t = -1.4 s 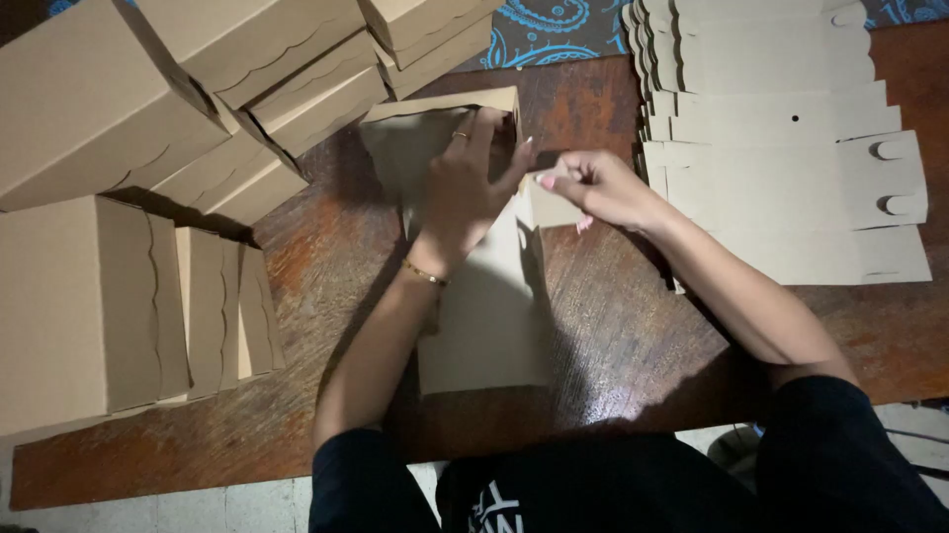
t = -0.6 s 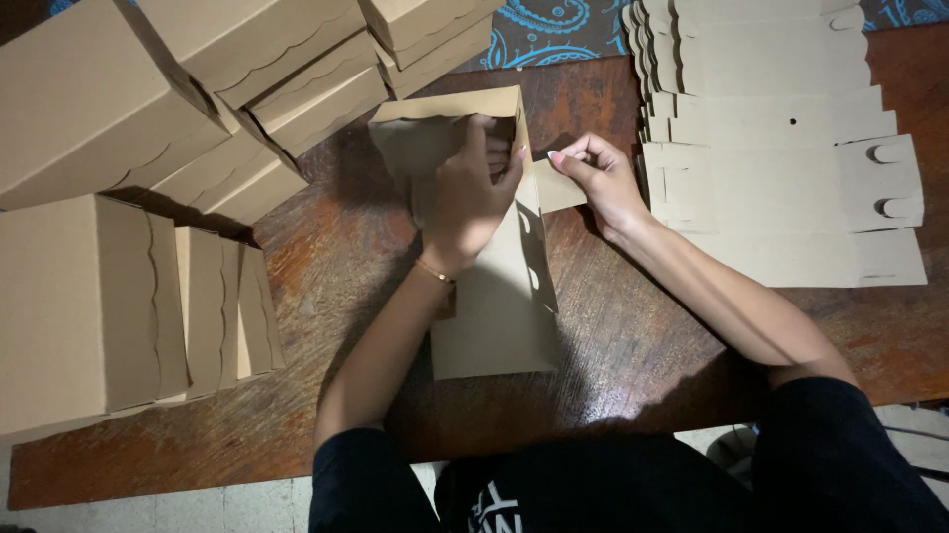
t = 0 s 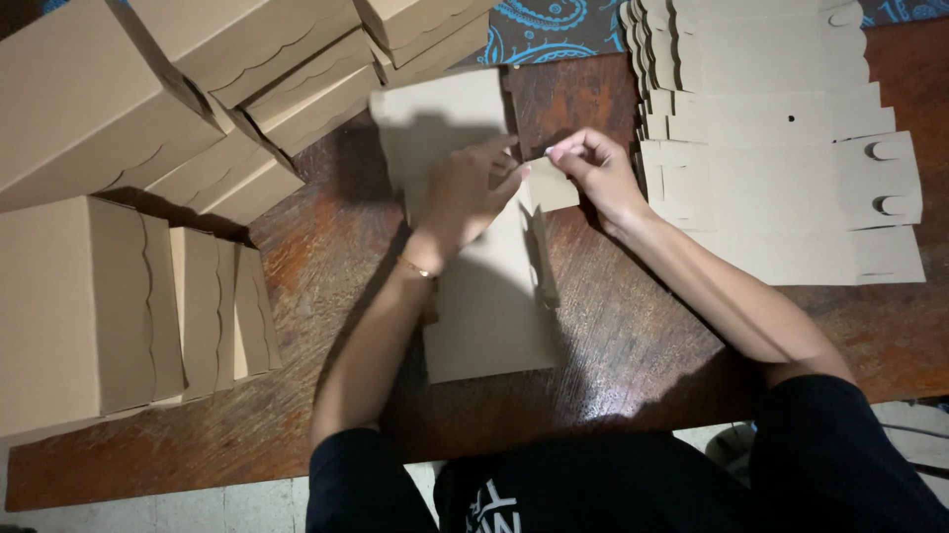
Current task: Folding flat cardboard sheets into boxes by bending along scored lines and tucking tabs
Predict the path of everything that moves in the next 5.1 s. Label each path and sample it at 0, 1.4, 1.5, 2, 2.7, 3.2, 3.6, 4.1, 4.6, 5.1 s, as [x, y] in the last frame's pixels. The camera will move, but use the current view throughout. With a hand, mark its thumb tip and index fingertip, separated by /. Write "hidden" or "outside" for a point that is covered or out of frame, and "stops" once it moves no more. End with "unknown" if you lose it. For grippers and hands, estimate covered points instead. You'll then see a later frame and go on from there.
brown cardboard box blank with hinged lid: [472, 215] [518, 195] [518, 195] [518, 195] [516, 197] [508, 196] [519, 196] [524, 195] [527, 198] [517, 185]
left hand: [525, 174]/[517, 144] [433, 184]/[435, 174] [435, 188]/[433, 175] [440, 187]/[436, 176] [539, 214]/[516, 190] [553, 315]/[534, 212] [562, 316]/[567, 237] [561, 317]/[587, 203] [551, 326]/[607, 237] [552, 308]/[557, 197]
right hand: [550, 154]/[553, 150] [591, 153]/[596, 128] [592, 153]/[596, 130] [589, 155]/[595, 132] [570, 141]/[570, 130] [563, 156]/[563, 131] [556, 161]/[574, 127] [560, 146]/[580, 124] [571, 117]/[590, 137] [557, 161]/[583, 148]

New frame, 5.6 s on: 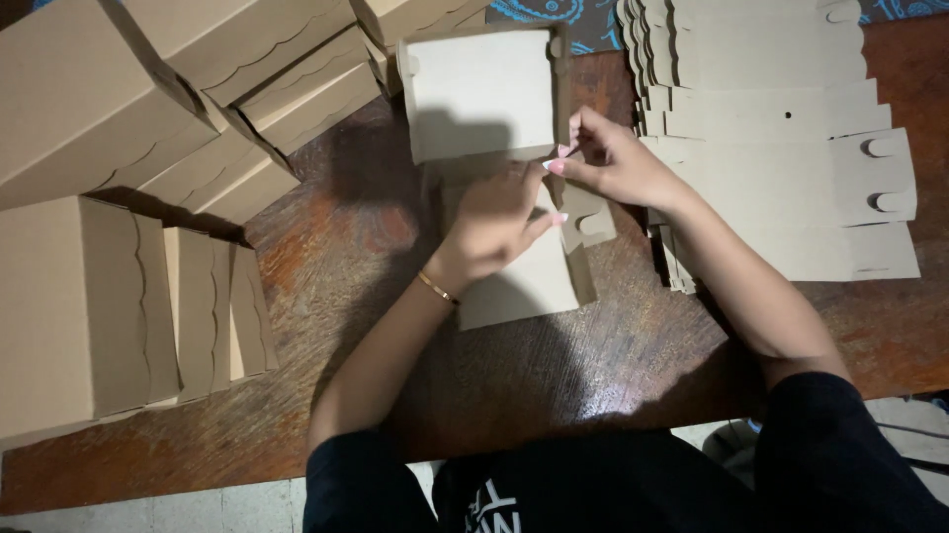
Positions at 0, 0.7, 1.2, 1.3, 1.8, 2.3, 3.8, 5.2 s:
brown cardboard box blank with hinged lid: [497, 173] [484, 181] [484, 182] [481, 180] [471, 167] [474, 168] [476, 165] [467, 161]
left hand: [555, 224]/[544, 173] [561, 207]/[532, 151] [561, 209]/[532, 140] [556, 209]/[529, 143] [522, 174]/[525, 166] [535, 178]/[536, 162] [541, 180]/[544, 159] [524, 173]/[521, 166]
right hand: [549, 174]/[562, 149] [554, 156]/[556, 143] [557, 187]/[565, 164] [558, 175]/[603, 195] [554, 155]/[554, 158] [547, 162]/[554, 170] [552, 157]/[564, 168] [538, 165]/[536, 172]

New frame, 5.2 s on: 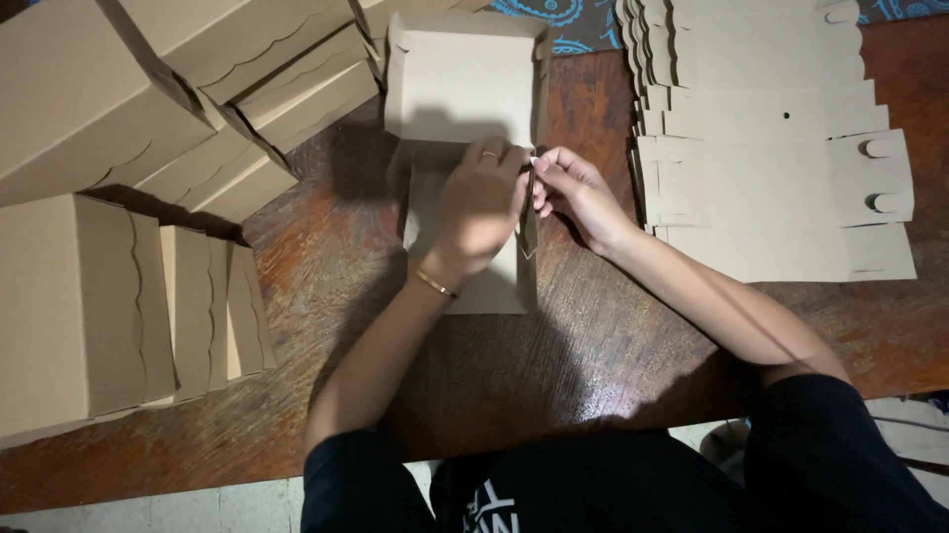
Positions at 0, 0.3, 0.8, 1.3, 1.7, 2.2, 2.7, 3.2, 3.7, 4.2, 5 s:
brown cardboard box blank with hinged lid: [466, 160] [475, 162] [521, 144] [526, 141] [537, 147] [611, 155] [614, 158] [614, 151] stops
left hand: [522, 173]/[519, 165] [530, 185]/[529, 166] [484, 148]/[451, 157] [488, 155]/[445, 182] [500, 165]/[471, 144] [568, 210]/[554, 112] [573, 216]/[568, 132] [555, 199]/[572, 136] [533, 168]/[519, 168] [533, 161]/[529, 164] [544, 166]/[537, 169]
right hand: [537, 164]/[534, 171] [540, 165]/[548, 170] [594, 138]/[590, 120] [602, 121]/[601, 114] [574, 139]/[582, 127] [541, 188]/[553, 178] [594, 122]/[603, 152] [598, 114]/[600, 131] [559, 160]/[560, 136] [562, 163]/[556, 166] [566, 148]/[547, 169]

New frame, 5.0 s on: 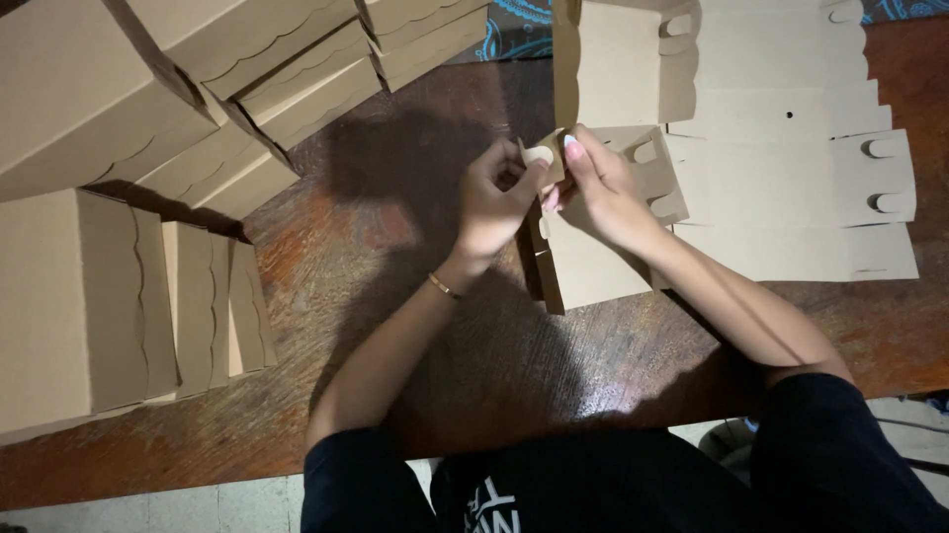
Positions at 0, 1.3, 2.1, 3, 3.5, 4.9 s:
brown cardboard box blank with hinged lid: [611, 151] [594, 156] [524, 152] [522, 149] [517, 151] [491, 134]
left hand: [548, 163]/[540, 166] [552, 173]/[521, 186] [463, 166]/[452, 195] [574, 248]/[548, 225] [597, 259]/[568, 209] [583, 294]/[564, 224]
right hand: [570, 145]/[550, 166] [542, 177]/[546, 180] [538, 202]/[532, 197] [574, 172]/[606, 191] [567, 168]/[596, 195] [573, 196]/[584, 191]

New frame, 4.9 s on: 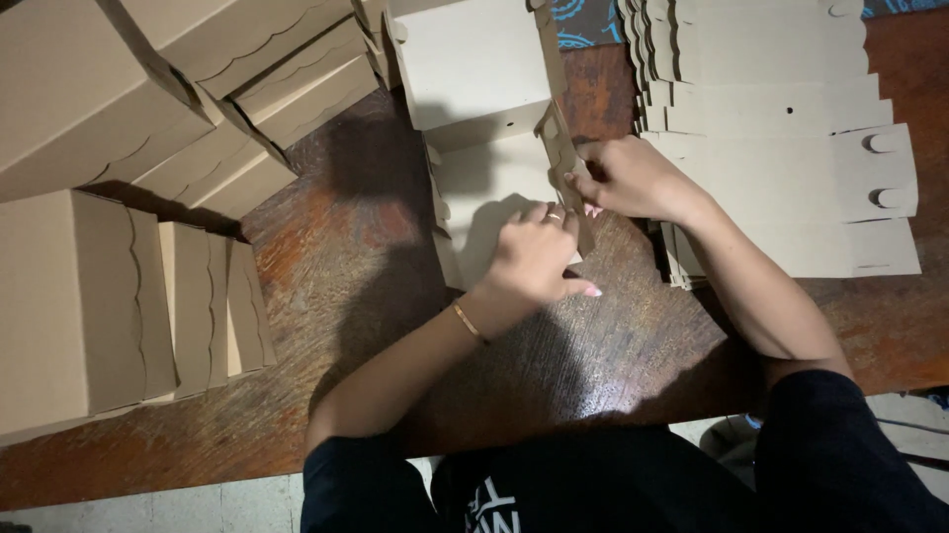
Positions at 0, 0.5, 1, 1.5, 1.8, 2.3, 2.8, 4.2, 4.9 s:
brown cardboard box blank with hinged lid: [489, 133] [489, 134] [475, 121] [465, 116] [469, 115] [472, 113] [470, 116] [477, 120] [459, 113]
left hand: [584, 293]/[564, 223] [590, 287]/[561, 214] [569, 225]/[543, 221] [541, 176]/[521, 184] [545, 182]/[532, 139] [548, 185]/[536, 138] [545, 181]/[534, 145] [543, 211]/[541, 150] [534, 182]/[537, 155]
right hand: [572, 195]/[583, 190] [567, 186]/[584, 184] [558, 176]/[563, 170] [548, 155]/[560, 169] [554, 150]/[562, 169] [559, 146]/[567, 165] [553, 150]/[559, 166] [563, 159]/[562, 171] [545, 154]/[543, 166]

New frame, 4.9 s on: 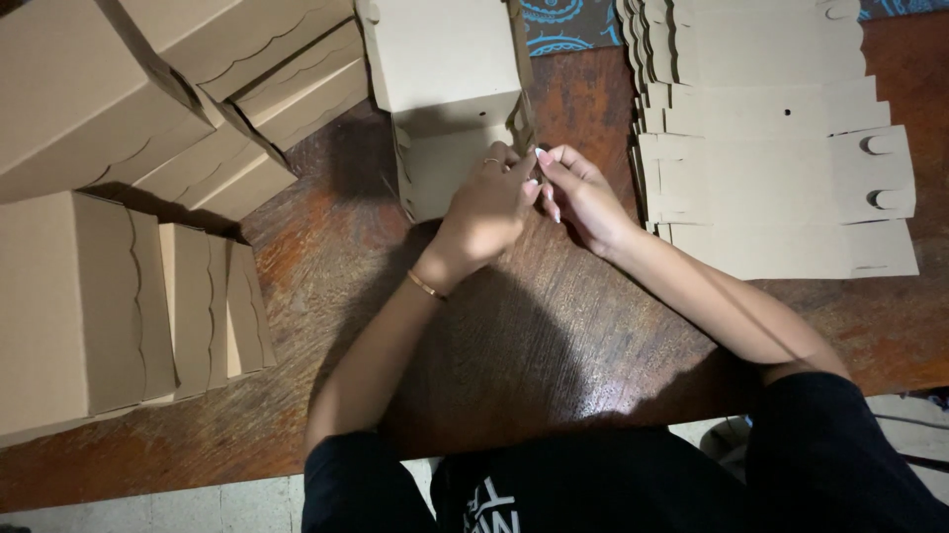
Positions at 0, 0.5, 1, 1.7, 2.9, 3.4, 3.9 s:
brown cardboard box blank with hinged lid: [457, 114] [495, 126] [527, 128] [538, 102] [488, 90] [482, 92] [539, 91]
left hand: [531, 183]/[534, 156] [523, 220]/[556, 160] [490, 184]/[437, 224] [524, 177]/[499, 193] [441, 140]/[443, 167] [434, 140]/[431, 168] [501, 166]/[471, 186]
right hand: [542, 155]/[541, 167] [569, 204]/[603, 206] [616, 178]/[635, 185] [525, 215]/[532, 186] [521, 231]/[514, 225] [517, 217]/[533, 226] [526, 200]/[530, 208]

